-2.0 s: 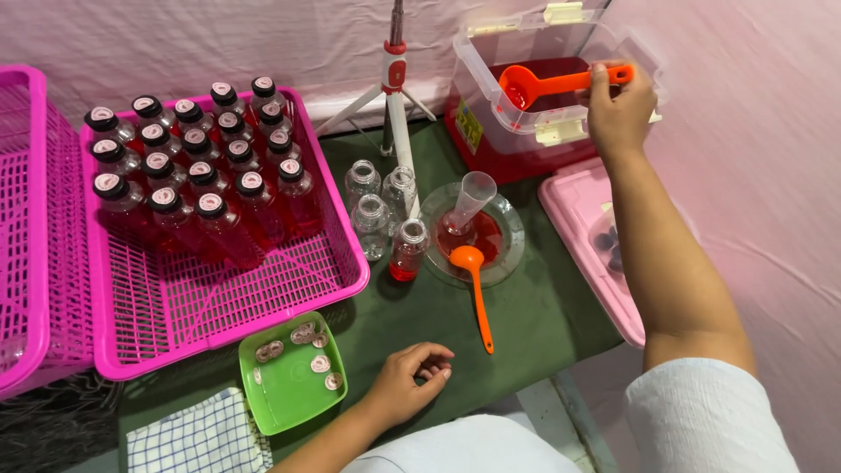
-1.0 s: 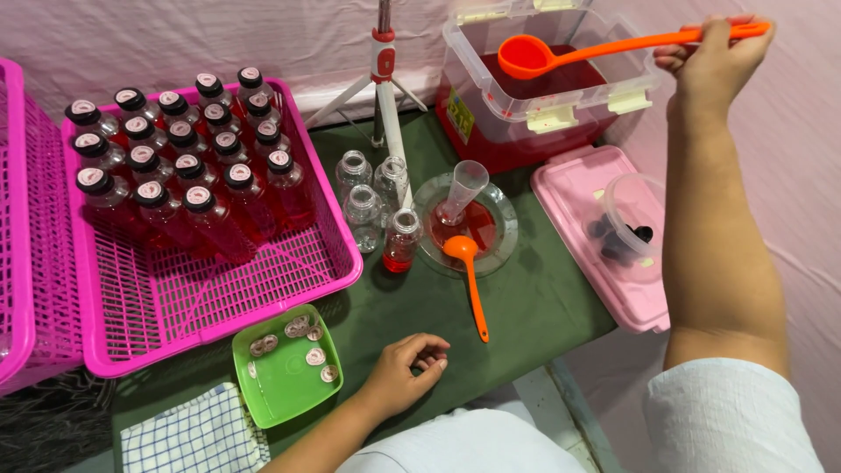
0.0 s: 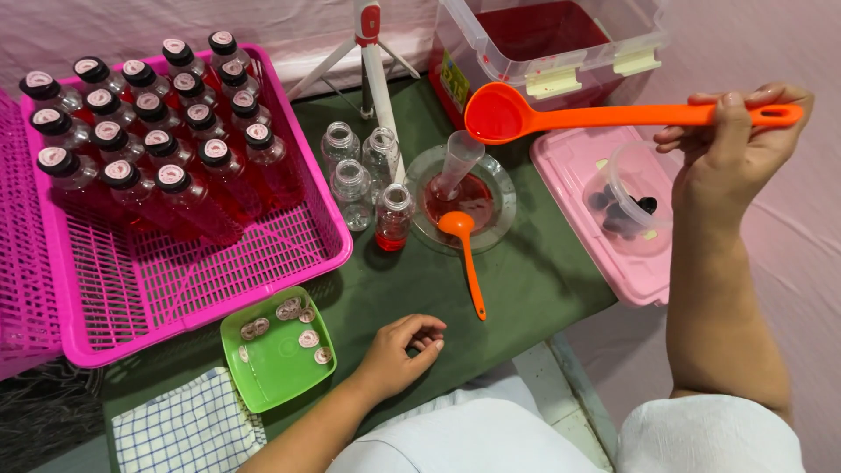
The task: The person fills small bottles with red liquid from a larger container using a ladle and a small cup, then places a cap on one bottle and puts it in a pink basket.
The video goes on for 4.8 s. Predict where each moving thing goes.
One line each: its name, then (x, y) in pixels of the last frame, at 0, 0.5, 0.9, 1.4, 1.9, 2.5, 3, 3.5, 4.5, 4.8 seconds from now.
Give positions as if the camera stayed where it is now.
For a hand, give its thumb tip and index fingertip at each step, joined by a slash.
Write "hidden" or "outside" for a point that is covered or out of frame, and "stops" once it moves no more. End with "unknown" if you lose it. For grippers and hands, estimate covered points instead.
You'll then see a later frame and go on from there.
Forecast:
large orange ladle: (624, 116) (614, 125) (609, 128) (587, 151) (629, 84) (566, 37) (615, 21) (663, 22) (626, 120) (619, 125)
right hand: (732, 97)/(755, 98) (716, 110)/(735, 117) (706, 124)/(728, 132) (663, 179)/(693, 189) (737, 102)/(769, 110) (608, 4)/(610, 0) outside outside (731, 95)/(748, 94) (718, 106)/(735, 102)

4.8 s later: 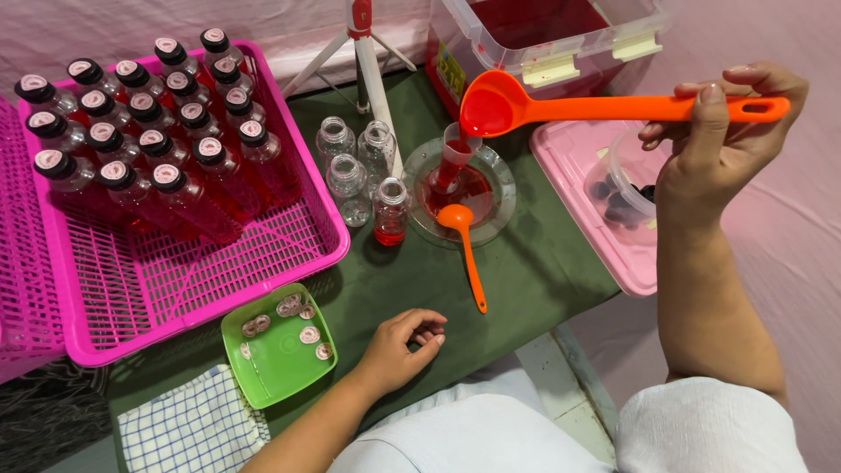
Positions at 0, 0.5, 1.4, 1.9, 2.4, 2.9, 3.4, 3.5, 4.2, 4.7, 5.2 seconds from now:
large orange ladle: (614, 109) (610, 110) (614, 109) (603, 117) (635, 79) (613, 26) (632, 65) (651, 75) (558, 216) (534, 223) (535, 233)
right hand: (715, 86)/(733, 81) (712, 89)/(730, 84) (713, 92)/(727, 89) (686, 115)/(708, 108) (757, 73)/(775, 67) (641, 58)/(641, 52) (657, 127)/(659, 137) (689, 144)/(701, 150) (600, 258)/(615, 262) (570, 273)/(578, 261) (471, 186)/(493, 135)

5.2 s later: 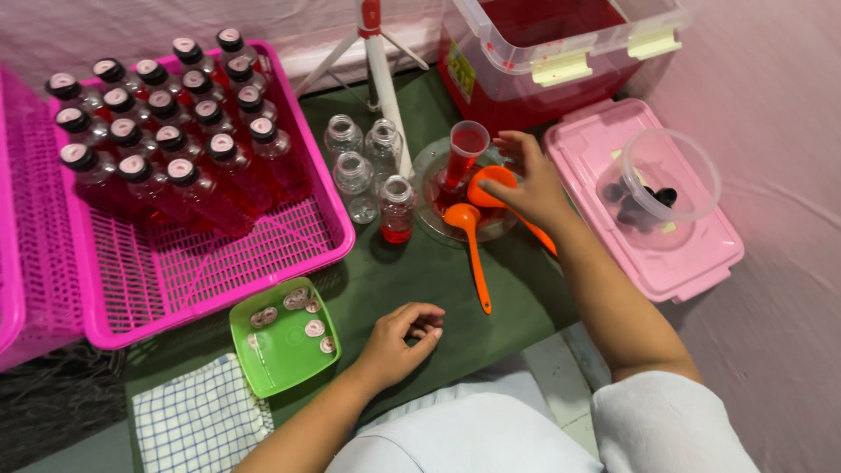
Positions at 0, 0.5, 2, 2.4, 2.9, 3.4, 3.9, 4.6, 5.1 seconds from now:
open bottle partly filled with red liquid: (397, 210) (397, 210) (420, 205) stops
left hand: (438, 332)/(441, 314) (433, 250)/(390, 198) (437, 215)/(405, 169) stops
right hand: (478, 186)/(502, 135) (445, 171)/(464, 129) (443, 166)/(440, 121) (448, 167)/(437, 117) (450, 160)/(437, 114) (452, 158)/(438, 116) (450, 156)/(436, 118) (452, 158)/(435, 122) (452, 158)/(436, 126)

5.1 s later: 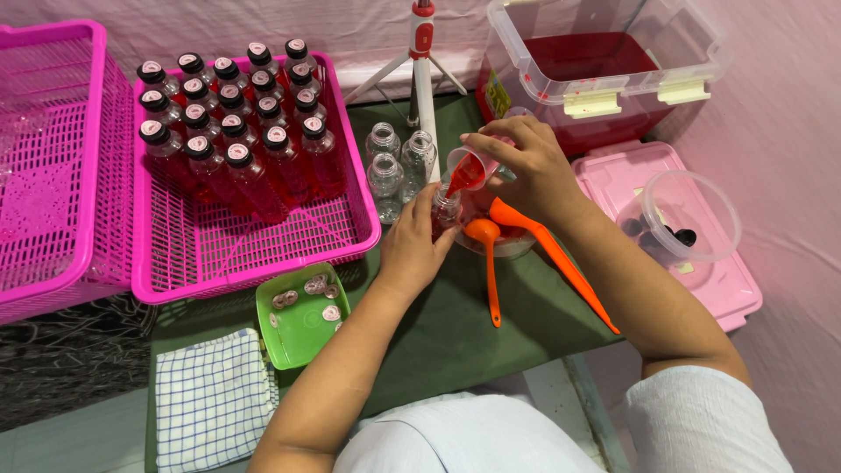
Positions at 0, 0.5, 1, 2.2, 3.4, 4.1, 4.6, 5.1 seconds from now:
large orange ladle: (553, 250) (553, 250) (553, 250) (553, 250) (553, 249) (602, 197) (602, 129) (602, 61)
clear conical measuring cup: (481, 158) (481, 158) (479, 156) (498, 155) (490, 172) stops
left hand: (457, 230)/(437, 182) (457, 230)/(437, 183) (458, 232)/(436, 184) (453, 229)/(428, 184) (448, 250)/(410, 209) (394, 241)/(392, 217) (394, 238)/(396, 218) (404, 240)/(405, 220)
right hand: (479, 172)/(468, 140) (482, 171)/(465, 142) (481, 170)/(460, 145) (486, 172)/(505, 130) (562, 301)/(578, 276) (652, 273)/(635, 235) (758, 82)/(780, 77) (646, 51)/(671, 42)

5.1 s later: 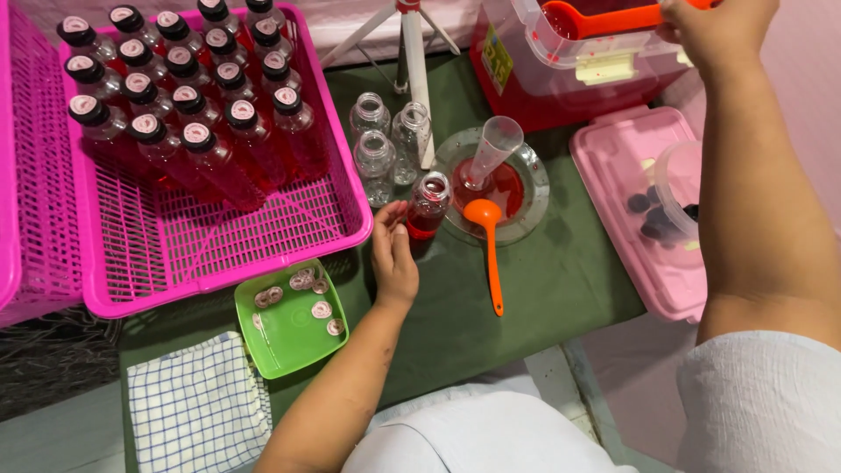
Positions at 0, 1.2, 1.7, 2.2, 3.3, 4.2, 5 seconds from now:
large orange ladle: (631, 18) hidden (720, 21) (695, 77) (692, 81) (685, 86) (665, 108)

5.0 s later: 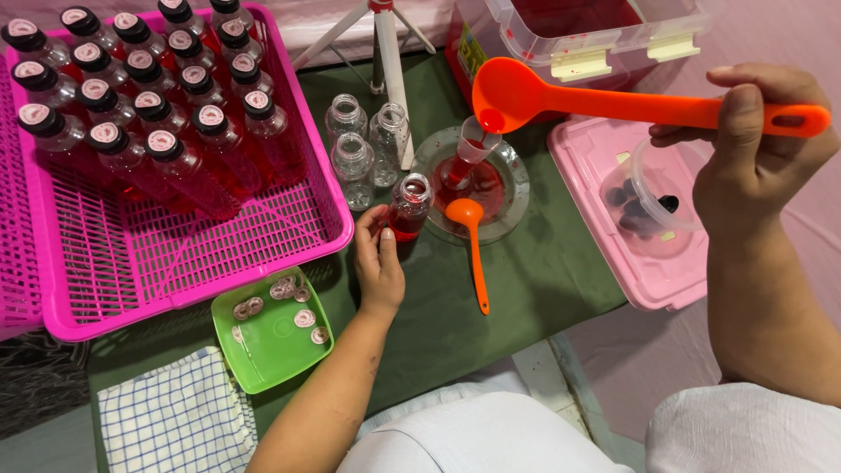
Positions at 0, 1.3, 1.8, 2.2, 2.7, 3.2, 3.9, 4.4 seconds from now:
large orange ladle: (641, 108) (688, 21) (618, 34) (620, 28) (653, 203) (548, 228) (534, 236) (534, 236)
left hand: (385, 232)/(381, 210) (385, 233)/(381, 210) (385, 233)/(382, 211) (385, 234)/(381, 211) (385, 234)/(382, 212) (388, 233)/(378, 210) (420, 239)/(386, 206) (423, 238)/(388, 205)
right hand: (747, 88)/(718, 80) (772, 62)/(764, 49) (633, 75)/(627, 74) (646, 75)/(644, 76) (720, 265)/(733, 271) (584, 288)/(589, 286) (483, 186)/(508, 135) (447, 163)/(466, 115)

